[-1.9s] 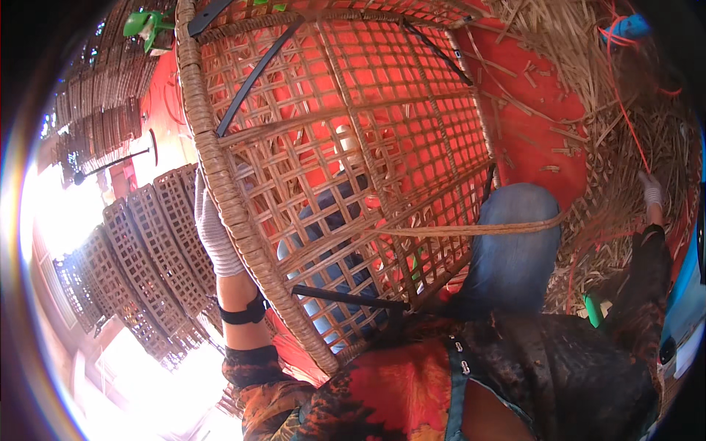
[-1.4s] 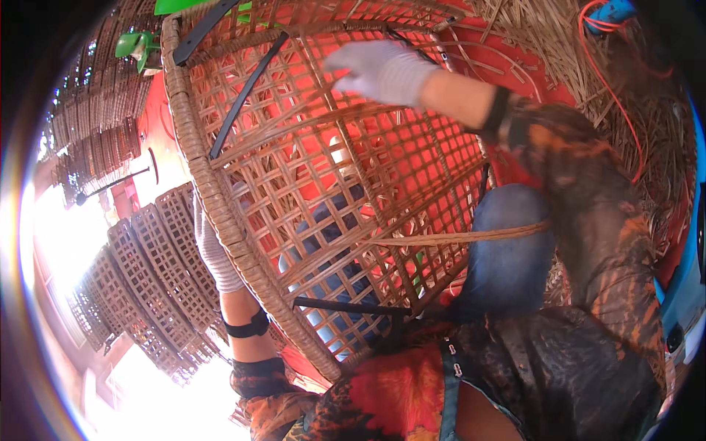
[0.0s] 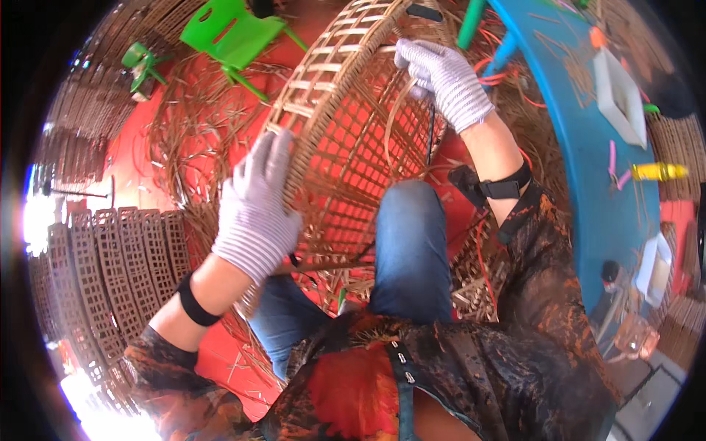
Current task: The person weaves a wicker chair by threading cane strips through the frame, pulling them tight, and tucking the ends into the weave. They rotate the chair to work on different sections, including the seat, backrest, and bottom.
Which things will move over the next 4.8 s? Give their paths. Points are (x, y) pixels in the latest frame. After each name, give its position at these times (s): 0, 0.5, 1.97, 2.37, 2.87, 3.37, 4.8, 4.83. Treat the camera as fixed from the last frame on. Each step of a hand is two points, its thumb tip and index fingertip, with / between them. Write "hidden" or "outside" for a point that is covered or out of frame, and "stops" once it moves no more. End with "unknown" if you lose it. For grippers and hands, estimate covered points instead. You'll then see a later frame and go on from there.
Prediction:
woven wicker chair frame: (353, 149) (362, 130) (267, 68) (281, 71) (254, 80) (297, 140) (299, 203) (299, 203)
long cane strip: (390, 121) (421, 117) hidden hidden hidden hidden hidden hidden
large green plastic chair: (237, 39) (237, 39) (241, 42) (245, 49) (244, 61) stops
left hand: (283, 202)/(288, 135) (244, 84)/(278, 50) (235, 83)/(239, 78) (251, 90)/(252, 87) (243, 134)/(251, 132) (217, 165)/(225, 167) (274, 172)/(280, 166) (280, 174)/(286, 168)
right hand: (403, 44)/(399, 62) (462, 24)/(451, 39) (411, 24)/(398, 7) (413, 28)/(407, 13) (386, 31)/(375, 14) (345, 44)/(347, 26) (381, 235)/(385, 228) (382, 238)/(385, 230)

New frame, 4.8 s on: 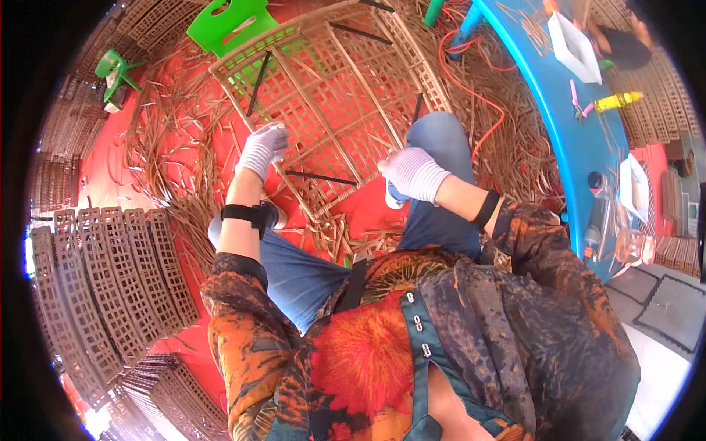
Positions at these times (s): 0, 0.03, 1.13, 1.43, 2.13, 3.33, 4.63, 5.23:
long cane strip: hidden hidden hidden hidden (435, 115) (371, 135) (241, 137) (197, 169)
left hand: (276, 126)/(280, 123) (282, 127)/(286, 125) (211, 203)/(215, 191) (239, 229)/(238, 204) (224, 271)/(226, 254) (221, 111)/(228, 112) (233, 96)/(235, 96) (230, 88)/(233, 89)
right hand: (392, 174)/(394, 168) (392, 177)/(394, 170) (360, 192)/(358, 190) (360, 191)/(357, 189) (475, 54)/(470, 49) (295, 74)/(299, 73) (245, 95)/(245, 98) (260, 118)/(263, 119)

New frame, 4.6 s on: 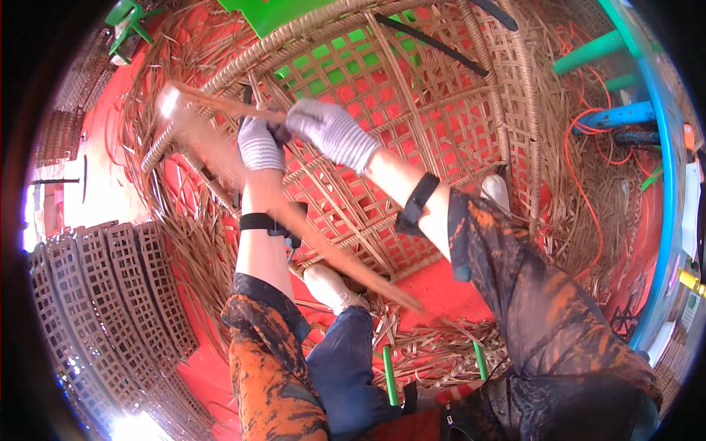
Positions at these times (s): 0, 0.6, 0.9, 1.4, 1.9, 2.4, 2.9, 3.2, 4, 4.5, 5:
long cane strip: (276, 204) (197, 261) (211, 288) (424, 194) (406, 185) (288, 88) (298, 89) stops
left hand: (265, 108)/(269, 109) (261, 87)/(267, 91) (295, 107)/(314, 110) (302, 124)/(308, 135) (273, 116)/(273, 115) (276, 93)/(261, 102) (274, 94)/(260, 103) (274, 97)/(261, 102) (261, 102)/(268, 105) (265, 102)/(267, 100) (266, 107)/(263, 95)
right hand: (290, 127)/(289, 131) (318, 187)/(321, 185) (318, 182)/(322, 174) (471, 46)/(476, 41) (294, 93)/(297, 100) (308, 101)/(312, 106) (317, 106)/(318, 107) (320, 106)/(321, 107) (319, 103)/(322, 107) (323, 104)/(326, 112) (320, 111)/(324, 113)

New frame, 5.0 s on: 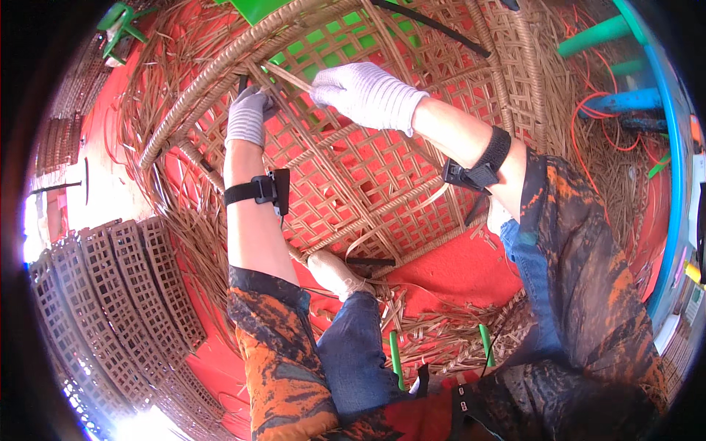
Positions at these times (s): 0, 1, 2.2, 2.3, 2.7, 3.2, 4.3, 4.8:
long cane strip: (289, 77) hidden (341, 163) (338, 159) (333, 125) (449, 45) (338, 107) (413, 153)
left hand: (262, 94)/(259, 83) (250, 76)/(272, 78) (274, 81)/(276, 85) (278, 79)/(282, 83) (275, 82)/(288, 81) (279, 92)/(280, 86) (281, 90)/(278, 78) (280, 84)/(278, 73)
right hand: (315, 95)/(321, 98) (248, 259)/(251, 243) (264, 81)/(272, 86) (267, 76)/(278, 81) (269, 87)/(283, 93) (646, 87)/(636, 76) (275, 79)/(293, 75) (278, 49)/(291, 38)

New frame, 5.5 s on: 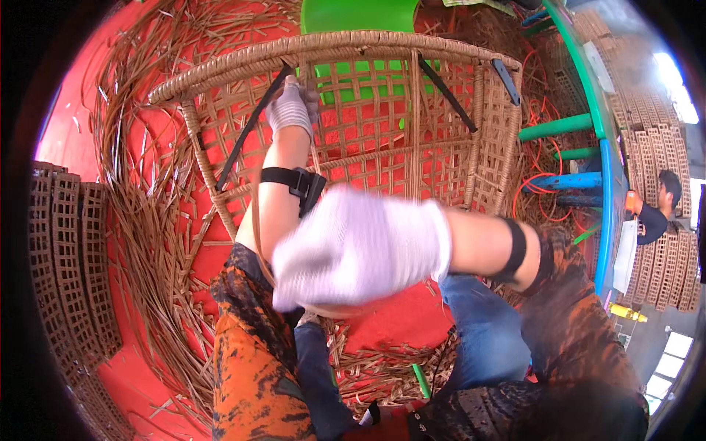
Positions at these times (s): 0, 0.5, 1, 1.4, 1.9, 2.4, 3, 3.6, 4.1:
long cane strip: (257, 220) (331, 226) (351, 130) (471, 151) (404, 176) (386, 216) (362, 268) (360, 269) (463, 205)
left hand: (290, 79)/(301, 89) (295, 92)/(305, 99) (300, 100)/(314, 98) (295, 91)/(305, 93) (297, 105)/(296, 91) (294, 97)/(296, 85) (296, 96)/(306, 99) (304, 109)/(317, 103) (284, 107)/(298, 103)
right hand: (291, 256)/(298, 247) (315, 91)/(305, 90) (364, 82)/(373, 101) (606, 258)/(605, 265) (541, 224)/(544, 214) (290, 121)/(292, 114) (320, 93)/(312, 84) (345, 95)/(354, 111) (607, 318)/(580, 287)

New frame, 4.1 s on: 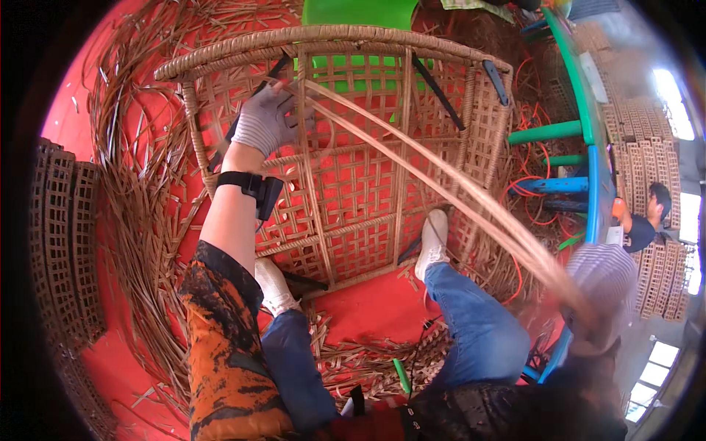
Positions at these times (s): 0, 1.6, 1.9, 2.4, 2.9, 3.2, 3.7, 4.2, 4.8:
long cane strip: (452, 187) (292, 122) (325, 133) (412, 202) (441, 157) (381, 176) (311, 187) (456, 164) (398, 144)
left hand: (283, 90)/(297, 87) (299, 90)/(310, 92) (301, 98)/(310, 98) (342, 92)/(334, 91) (298, 88)/(308, 91) (289, 100)/(296, 99) (299, 97)/(311, 101) (312, 100)/(323, 91) (291, 102)/(308, 108)
right hand: (597, 310)/(569, 276) (314, 87)/(306, 87) (320, 92)/(321, 98) (516, 401)/(518, 387) (577, 260)/(575, 281) (471, 181)/(477, 174) (308, 94)/(299, 99) (592, 270)/(590, 282) (511, 229)/(517, 222)

